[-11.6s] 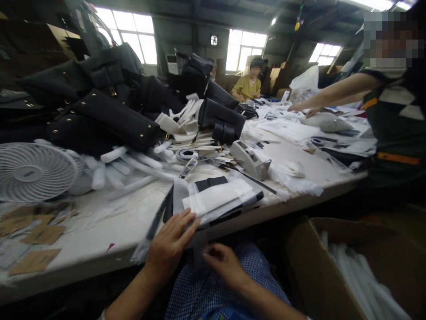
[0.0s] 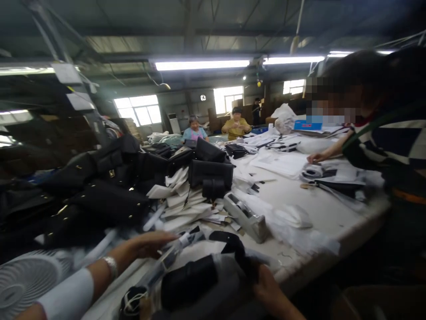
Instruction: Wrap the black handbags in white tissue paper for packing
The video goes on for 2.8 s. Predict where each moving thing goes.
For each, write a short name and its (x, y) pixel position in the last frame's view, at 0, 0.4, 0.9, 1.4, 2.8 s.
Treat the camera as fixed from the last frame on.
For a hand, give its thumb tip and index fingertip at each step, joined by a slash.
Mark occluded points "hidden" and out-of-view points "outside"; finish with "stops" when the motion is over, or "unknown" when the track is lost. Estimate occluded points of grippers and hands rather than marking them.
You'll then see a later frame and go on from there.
black handbag wrapped in white tissue: (196, 284) (195, 281) (179, 318) outside (188, 287)
coiled tissue-wrapped strap: (168, 244) (160, 202) (159, 217) hidden (169, 224)
left hand: (183, 233)/(178, 239) (163, 199)/(162, 190) (156, 212)/(161, 207) (176, 226)/(182, 237) (173, 223)/(178, 210)
right hand: (241, 274)/(235, 266) (240, 274)/(234, 251) (218, 250)/(212, 222) (199, 235)/(202, 233) (234, 261)/(230, 224)

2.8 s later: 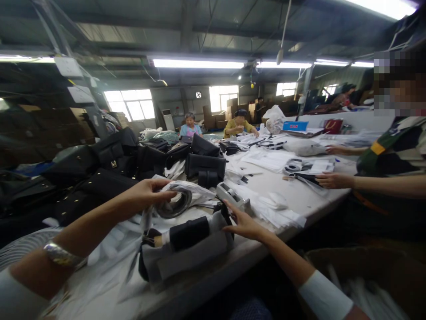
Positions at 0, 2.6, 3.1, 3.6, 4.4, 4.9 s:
black handbag wrapped in white tissue: (188, 247) (287, 175) (282, 174) (277, 175) (278, 176) (274, 177)
coiled tissue-wrapped strap: (173, 199) (281, 149) (275, 152) (275, 159) (271, 167) (268, 185)
left hand: (179, 193)/(181, 187) (281, 142)/(277, 142) (276, 145)/(273, 145) (268, 151)/(269, 154) (264, 156)/(267, 161) (270, 168)/(267, 171)

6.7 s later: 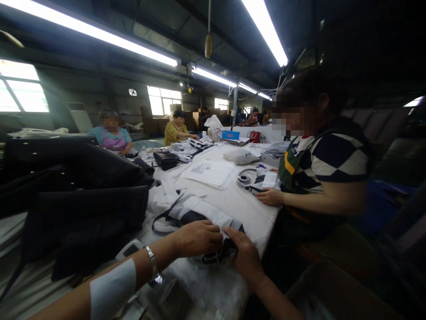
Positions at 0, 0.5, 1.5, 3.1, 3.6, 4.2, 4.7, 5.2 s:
black handbag wrapped in white tissue: (205, 225) (204, 223) (201, 222) (201, 222) (203, 223) (196, 235) stops
black handbag with gold clasp: (87, 227) (87, 227) (87, 227) (87, 227) (87, 227) (87, 227) (68, 221) outside
left hand: (222, 250)/(219, 246) (216, 241)/(218, 241) (218, 240)/(214, 243) unknown
right hand: (238, 248)/(224, 228) (238, 246)/(223, 227) (237, 247)/(223, 228) (237, 240)/(217, 226) (234, 236)/(214, 223) (103, 277)/(69, 245) (81, 207)/(66, 197) unknown

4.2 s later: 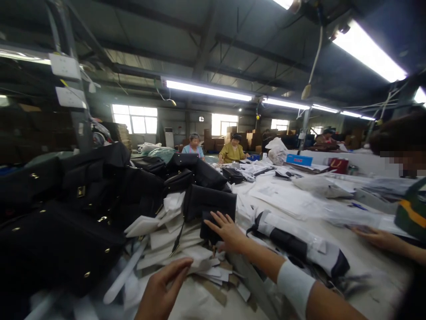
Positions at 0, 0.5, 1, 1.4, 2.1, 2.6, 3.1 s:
black handbag with gold clasp: (210, 210) (206, 204) (211, 223) outside outside outside outside
left hand: (188, 273)/(193, 265) (170, 278)/(177, 270) (152, 294)/(120, 237) outside outside outside outside
right hand: (221, 251)/(207, 220) (217, 198)/(209, 190) (220, 159)/(203, 153) (174, 287)/(151, 285) outside outside outside

